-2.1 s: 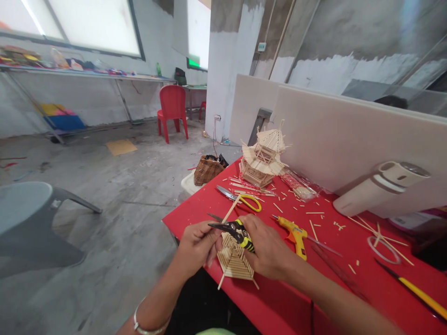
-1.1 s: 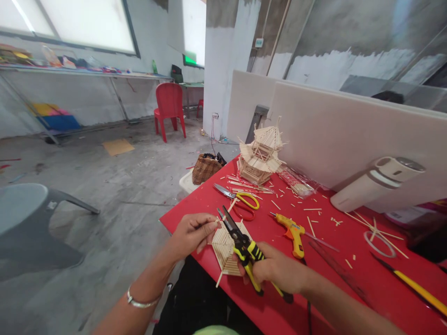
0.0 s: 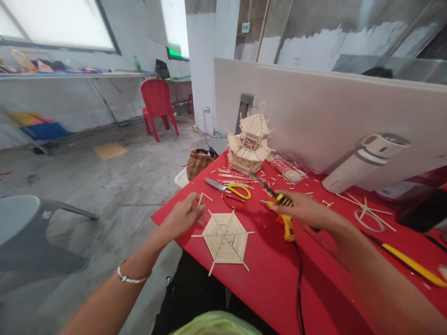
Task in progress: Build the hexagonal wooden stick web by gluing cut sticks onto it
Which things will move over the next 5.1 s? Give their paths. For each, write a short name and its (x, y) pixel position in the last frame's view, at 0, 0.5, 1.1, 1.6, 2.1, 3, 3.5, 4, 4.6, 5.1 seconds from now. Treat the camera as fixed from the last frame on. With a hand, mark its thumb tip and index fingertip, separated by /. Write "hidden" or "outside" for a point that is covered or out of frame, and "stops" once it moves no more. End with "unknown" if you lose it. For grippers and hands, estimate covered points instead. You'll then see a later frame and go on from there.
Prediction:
black and yellow cutting pliers: (278, 197) (289, 191) stops
yellow hot glue gun: (286, 218) (286, 218) (289, 217) (243, 202) (227, 204) stops
short cut wooden stick: (200, 199) (203, 217) (206, 221) (203, 225) stops
left hand: (207, 207)/(206, 207) (203, 223)/(200, 225) (211, 221)/(202, 228) (205, 224)/(199, 229) stops
right hand: (275, 209)/(275, 205) (285, 193)/(293, 185) (289, 227)/(291, 224) (238, 215)/(250, 208) (229, 211)/(234, 200) (227, 210)/(231, 198) (226, 210)/(228, 198) (229, 209)/(230, 198) stops

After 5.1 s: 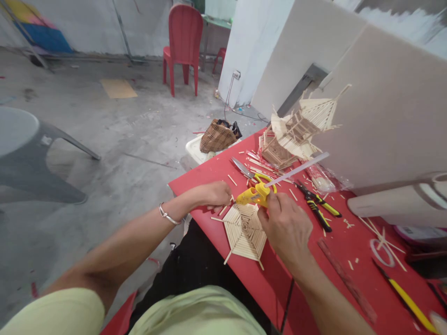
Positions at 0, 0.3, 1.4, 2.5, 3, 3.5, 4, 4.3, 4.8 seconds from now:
yellow hot glue gun: (256, 195) (254, 198) (244, 209) (310, 233) stops
left hand: (227, 207)/(223, 212) (227, 207)/(223, 213) (226, 206)/(223, 212) (230, 209)/(226, 210) (231, 207)/(226, 209) (231, 202)/(233, 202) stops
right hand: (266, 203)/(269, 192) (266, 206)/(267, 195) (258, 216)/(257, 205) (275, 230)/(276, 220) (268, 230)/(263, 221) stops

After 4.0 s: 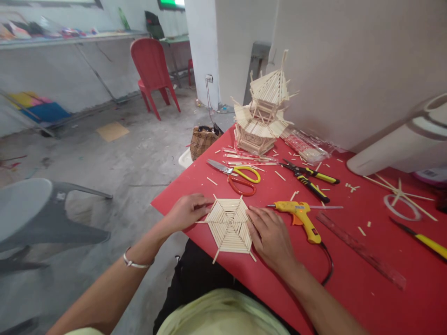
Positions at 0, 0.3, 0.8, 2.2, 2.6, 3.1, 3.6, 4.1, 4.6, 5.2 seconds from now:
left hand: (210, 208)/(216, 204) (211, 208)/(217, 204) (212, 209)/(217, 204) (204, 221)/(219, 206) stops

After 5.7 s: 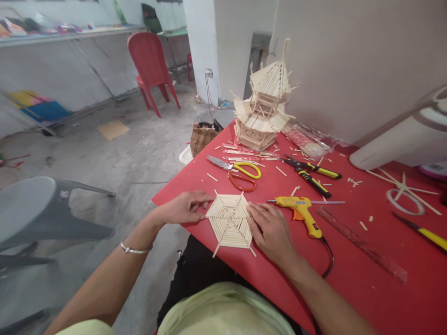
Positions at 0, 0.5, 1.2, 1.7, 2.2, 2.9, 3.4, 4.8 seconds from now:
scissors with yellow and red handles: (235, 168) (235, 168) (235, 168) (235, 168) (235, 168) (235, 168) (235, 168) (275, 160)
left hand: (204, 216)/(219, 201) (205, 217)/(218, 204) (207, 217)/(218, 204) (207, 218)/(217, 205) (207, 217)/(215, 199) (198, 210)/(200, 214) (198, 204)/(204, 207) (230, 158)/(230, 158)
right hand: (250, 219)/(245, 208) (250, 218)/(245, 207) (250, 219)/(245, 208) (250, 219)/(245, 208) (251, 218)/(247, 206) (255, 221)/(247, 212) (258, 219)/(252, 212) (281, 174)/(279, 165)

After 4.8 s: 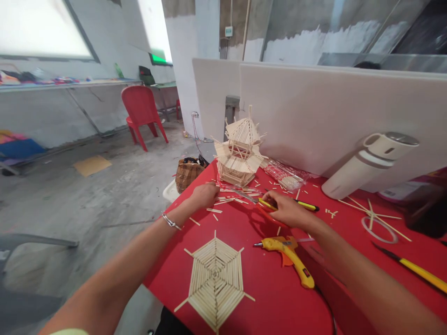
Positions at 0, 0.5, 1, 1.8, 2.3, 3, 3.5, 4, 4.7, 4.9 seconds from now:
scissors with yellow and red handles: (258, 201) (246, 209) stops
pair of wooden chopsticks: (228, 190) (216, 189) (212, 186) outside (166, 181) (176, 180) (189, 210) (172, 184) (150, 246) outside
pair of wooden chopsticks: hidden hidden hidden hidden hidden (224, 194) (216, 198) (185, 200) (180, 214) (201, 211)
left hand: (216, 198)/(216, 198) (202, 190)/(204, 193) (195, 217)/(194, 221) unknown
right hand: (267, 214)/(263, 204) (248, 210)/(251, 204) (190, 194)/(194, 209) (175, 233)/(180, 238) (224, 199)/(226, 190) (236, 194)/(231, 192) (210, 190)/(204, 200) (174, 222)/(184, 232) (194, 176)/(193, 184) (229, 162)/(225, 169)

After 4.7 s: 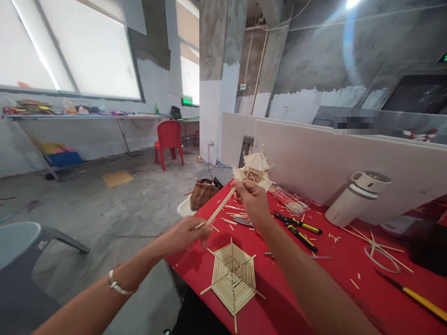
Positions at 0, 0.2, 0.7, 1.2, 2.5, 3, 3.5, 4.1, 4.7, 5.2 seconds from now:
pair of wooden chopsticks: (198, 226) (105, 282) (200, 226) (202, 201) (184, 217) (82, 328) (214, 205) (232, 200) (235, 205) (235, 205)
pair of wooden chopsticks: (221, 206) (235, 205) (230, 206) (252, 205) (199, 209) (235, 202) (245, 208) hidden hidden hidden
pair of wooden chopsticks: hidden hidden hidden (241, 211) (179, 250) (232, 206) (245, 211) hidden hidden hidden
single long wooden stick: hidden hidden hidden hidden hidden hidden hidden (279, 212) (249, 221) (202, 257)
left hand: (212, 234)/(204, 249) (139, 314)/(143, 304) (231, 212)/(222, 219) (226, 205)/(226, 205) (203, 225)/(193, 239) outside (239, 214)/(237, 214) (253, 216)/(254, 203) (239, 220)/(244, 221) (195, 266)/(198, 269)
right hand: (236, 181)/(231, 188) (255, 175)/(250, 181) (235, 200)/(231, 210) (255, 211)/(254, 209) (195, 211)/(195, 223) (253, 183)/(248, 191) (245, 206)/(243, 206) (292, 212)/(294, 215) (258, 219)/(256, 222) (263, 283)/(263, 289)

